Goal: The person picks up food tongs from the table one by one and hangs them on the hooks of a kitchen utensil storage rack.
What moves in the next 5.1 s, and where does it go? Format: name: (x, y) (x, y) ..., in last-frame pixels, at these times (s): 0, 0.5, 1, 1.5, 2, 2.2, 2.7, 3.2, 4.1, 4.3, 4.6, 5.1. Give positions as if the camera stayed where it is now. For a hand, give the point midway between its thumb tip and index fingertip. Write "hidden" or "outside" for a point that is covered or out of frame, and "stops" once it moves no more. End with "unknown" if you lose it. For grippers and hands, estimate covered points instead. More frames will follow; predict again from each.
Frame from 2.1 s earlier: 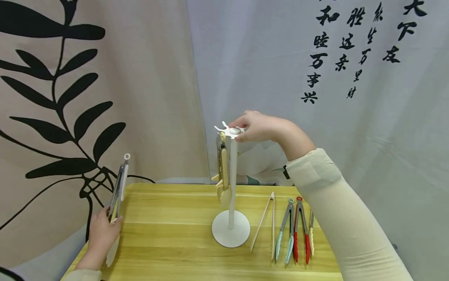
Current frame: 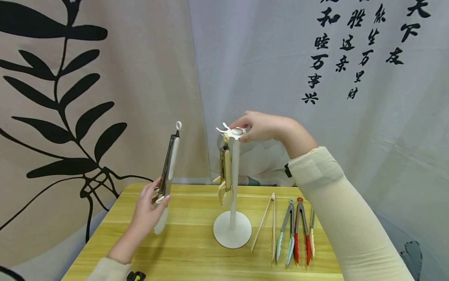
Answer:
steel tongs with white tips: (168, 176) (181, 172) (188, 172) (191, 173) (193, 175) (193, 175) (194, 176) (199, 178) (209, 178) (212, 179) (218, 179) (219, 180)
left hand: (162, 186) (174, 183) (181, 184) (184, 186) (185, 187) (186, 187) (187, 188) (193, 189) (207, 185) (211, 185) (214, 187) (216, 188)

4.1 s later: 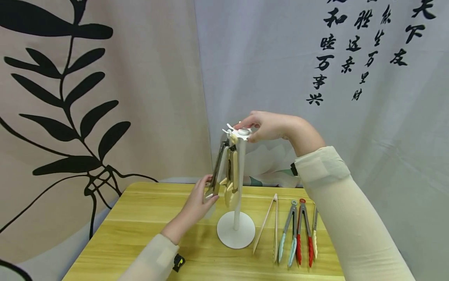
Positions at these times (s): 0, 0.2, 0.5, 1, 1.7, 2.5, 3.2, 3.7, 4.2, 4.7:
steel tongs with white tips: (216, 178) (219, 179) (225, 179) stops
left hand: (212, 185) (216, 186) (219, 187) (221, 188) (217, 183) (207, 143) (233, 129) (244, 135) (237, 132) (237, 134)
right hand: (238, 135) (238, 135) (238, 135) (238, 135) (237, 134) (259, 134) (268, 187) (267, 211) (265, 216) (265, 216)

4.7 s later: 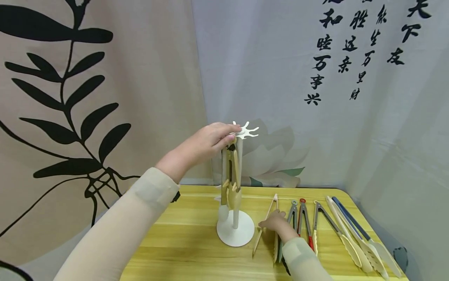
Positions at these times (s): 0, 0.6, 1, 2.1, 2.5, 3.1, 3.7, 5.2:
cream plastic tongs: (269, 223) (268, 223) (268, 223) (270, 214) (269, 207) (263, 198) (264, 200) (263, 182)
right hand: (265, 216) (263, 219) (263, 220) (265, 207) (266, 199) (258, 191) (260, 194) (260, 179)

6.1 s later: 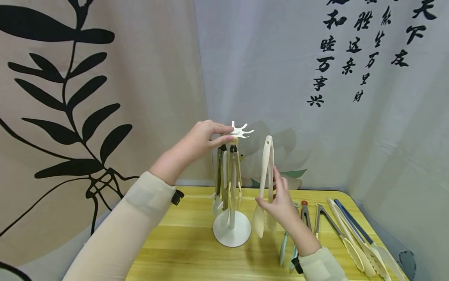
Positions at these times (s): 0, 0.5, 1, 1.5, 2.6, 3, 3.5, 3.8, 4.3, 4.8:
cream plastic tongs: (266, 185) (265, 180) (265, 178) (263, 177) (259, 173) (258, 173) (257, 173) (256, 172) (258, 170) (254, 169)
right hand: (261, 183) (260, 178) (259, 177) (259, 178) (254, 177) (253, 176) (252, 176) (252, 175) (253, 174) (249, 175)

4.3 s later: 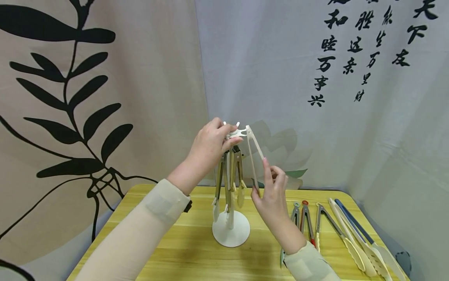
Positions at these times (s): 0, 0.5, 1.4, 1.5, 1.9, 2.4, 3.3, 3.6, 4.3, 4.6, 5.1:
cream plastic tongs: (260, 169) (257, 168) (252, 169) (252, 169) (251, 168) (249, 171) stops
steel tongs with teal tips: (295, 218) (295, 218) (295, 218) (295, 218) (295, 218) (295, 218) (295, 218) (295, 218) (290, 234) stops
right hand: (255, 174) (251, 174) (247, 179) (247, 179) (251, 181) (271, 185) (284, 215) (283, 218) (283, 226) (284, 229) (283, 225)

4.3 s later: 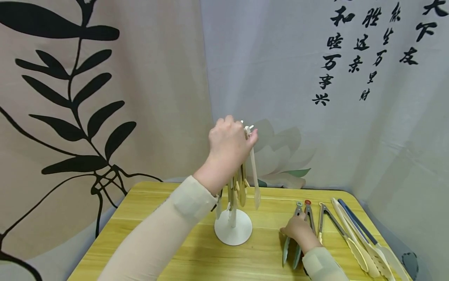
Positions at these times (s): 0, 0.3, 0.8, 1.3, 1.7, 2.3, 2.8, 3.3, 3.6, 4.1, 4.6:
steel tongs with teal tips: (293, 233) (292, 234) (292, 234) (292, 233) (292, 233) (290, 232) (288, 231) (286, 221) (284, 208) (281, 194) (280, 186)
right hand: (285, 226) (286, 229) (285, 225) (284, 225) (283, 224) (281, 224) (280, 223) (280, 212) (278, 200) (274, 189) (274, 185)

